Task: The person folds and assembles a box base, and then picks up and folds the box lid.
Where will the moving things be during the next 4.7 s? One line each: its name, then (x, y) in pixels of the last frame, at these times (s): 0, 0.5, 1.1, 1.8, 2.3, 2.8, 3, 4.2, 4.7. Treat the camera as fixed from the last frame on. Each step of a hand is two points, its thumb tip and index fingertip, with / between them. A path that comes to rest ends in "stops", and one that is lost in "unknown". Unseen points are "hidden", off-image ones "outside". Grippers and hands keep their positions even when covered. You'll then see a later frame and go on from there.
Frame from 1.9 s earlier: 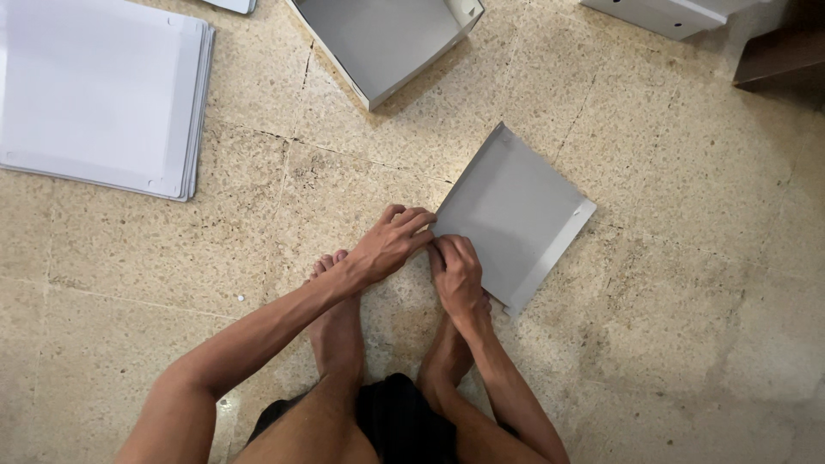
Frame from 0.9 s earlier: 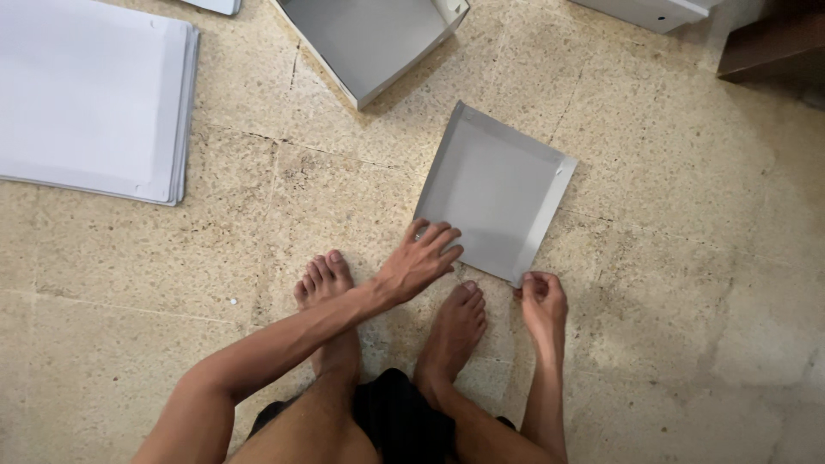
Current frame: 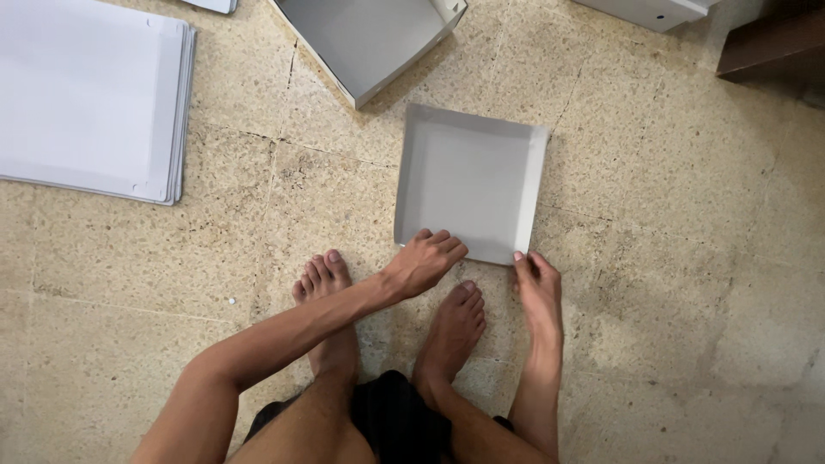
shallow grey cardboard box lid: (470, 184) (410, 216) (387, 195) (383, 193) (382, 193) (380, 193) (379, 193) (410, 201) (438, 166)
left hand: (456, 258)/(457, 257) (470, 216)/(471, 211) (492, 189)/(486, 191) (473, 196)/(483, 191) (468, 198)/(474, 190) (465, 194)/(473, 192) (465, 198)/(472, 194) (469, 257)/(468, 257) (380, 236)/(379, 216)
right hand: (523, 258)/(517, 261) (501, 220)/(506, 209) (481, 206)/(495, 189) (469, 213)/(470, 211) (465, 202)/(467, 200) (464, 201)/(464, 198) (464, 204)/(463, 201) (482, 264)/(482, 241) (466, 254)/(466, 254)

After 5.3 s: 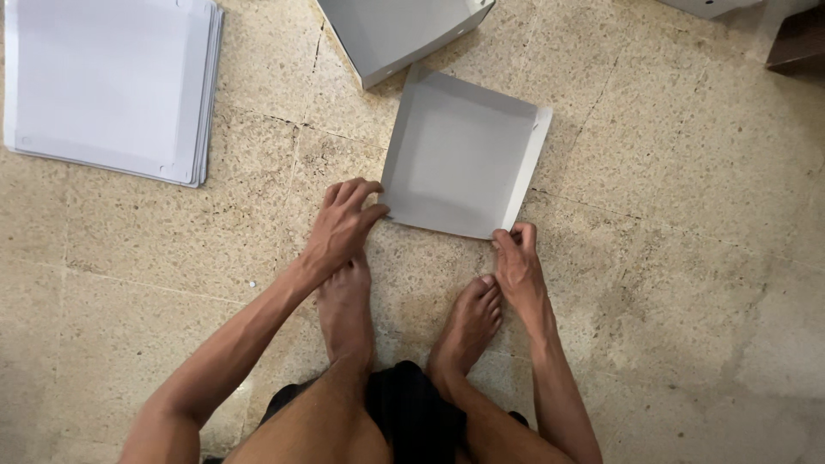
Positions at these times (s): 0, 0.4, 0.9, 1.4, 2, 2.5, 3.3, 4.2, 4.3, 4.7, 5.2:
shallow grey cardboard box lid: (465, 155) (446, 156) (430, 155) (418, 155) (421, 150) (421, 151) (421, 150) (438, 154) (441, 155) (441, 160) (438, 161)
left hand: (379, 213)/(382, 214) (405, 242)/(403, 242) (417, 248)/(421, 246) (420, 246)/(418, 246) (424, 244)/(426, 246) (424, 245)/(424, 245) (420, 245)/(428, 243) (429, 245)/(425, 250) (430, 247)/(426, 250) (428, 251)/(425, 253) (427, 264)/(432, 259)
right hand: (498, 246)/(492, 245) (515, 224)/(514, 220) (512, 210)/(505, 207) (464, 238)/(486, 225) (430, 251)/(435, 237) (430, 251)/(434, 245) (429, 249)/(438, 246) (437, 244)/(434, 260) (438, 247)/(435, 262) stops

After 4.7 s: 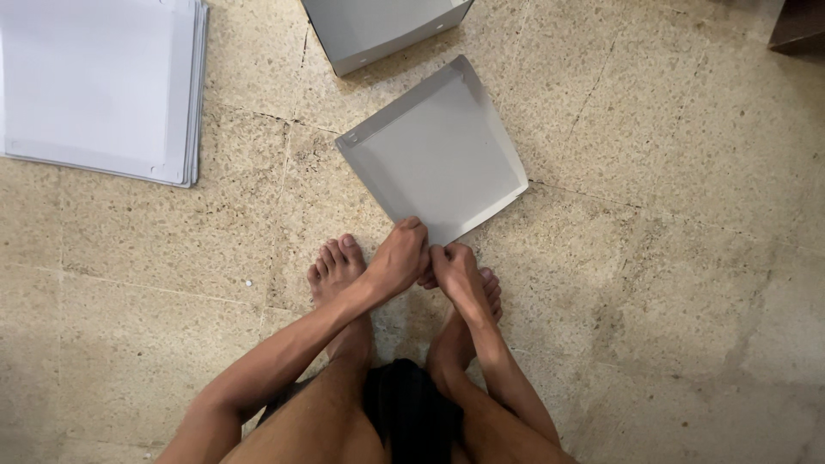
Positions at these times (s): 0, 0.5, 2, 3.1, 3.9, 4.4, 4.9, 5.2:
shallow grey cardboard box lid: (433, 155) (430, 156) (456, 152) (459, 150) (458, 147) (460, 146) (460, 146) (466, 145)
left hand: (422, 247)/(420, 249) (422, 260)/(426, 256) (394, 230)/(402, 223) (383, 218)/(390, 217) (384, 212)/(386, 216) (381, 217)/(386, 217) (373, 212)/(374, 218) (389, 206)/(389, 178)
right hand: (431, 247)/(424, 269) (433, 247)/(426, 264) (493, 237)/(491, 232) (491, 236)/(490, 232) (493, 230)/(492, 228) (494, 234)/(494, 232) (495, 232)/(494, 231) (491, 240)/(493, 232)

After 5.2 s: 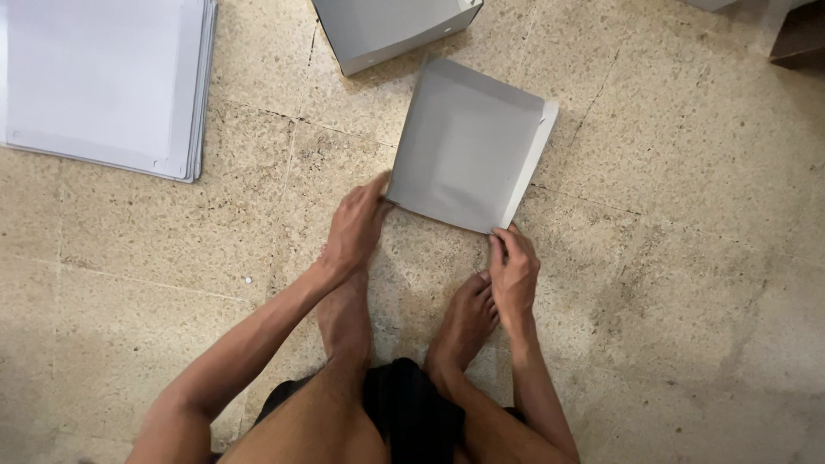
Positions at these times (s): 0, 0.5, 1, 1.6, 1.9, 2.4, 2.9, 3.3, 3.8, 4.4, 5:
shallow grey cardboard box lid: (469, 146) (420, 164) (419, 170) (417, 170) (419, 172) (419, 168) stops
left hand: (391, 205)/(391, 177) (351, 179)/(314, 150) (478, 260)/(471, 223) (481, 240)/(471, 238) (477, 239)/(472, 238) (477, 237)/(477, 231) (479, 232)/(480, 225) stops
right hand: (492, 241)/(493, 233) (425, 277)/(427, 252) (498, 220)/(494, 218) (492, 221)/(486, 228) (490, 220)/(481, 228) (483, 226)/(475, 230) (482, 222)/(478, 222) (483, 219)/(481, 220) (483, 220)/(484, 224) (476, 222)/(477, 227) (479, 226)/(477, 223)

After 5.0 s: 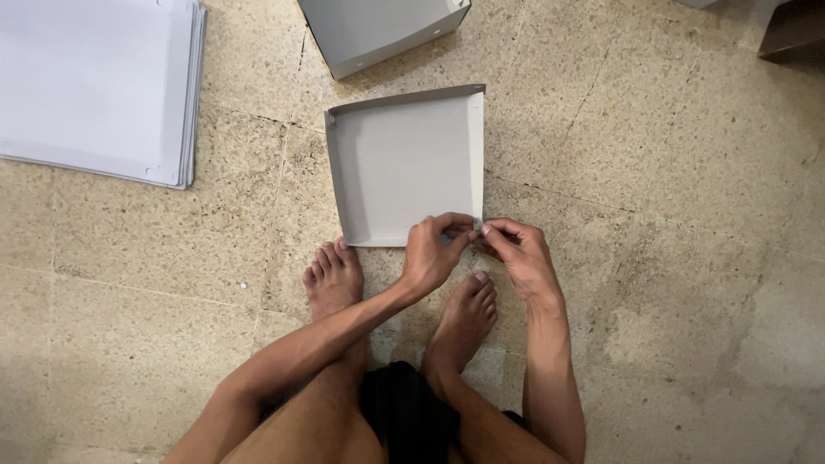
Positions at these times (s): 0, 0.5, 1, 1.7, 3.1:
left hand: (476, 235)/(473, 224) (470, 228)/(474, 219) (459, 226)/(466, 217) (427, 221)/(429, 208) (350, 233)/(340, 246)
right hand: (472, 228)/(470, 225) (476, 231)/(473, 228) (467, 231)/(470, 231) (462, 227)/(467, 233) (466, 232)/(470, 248)

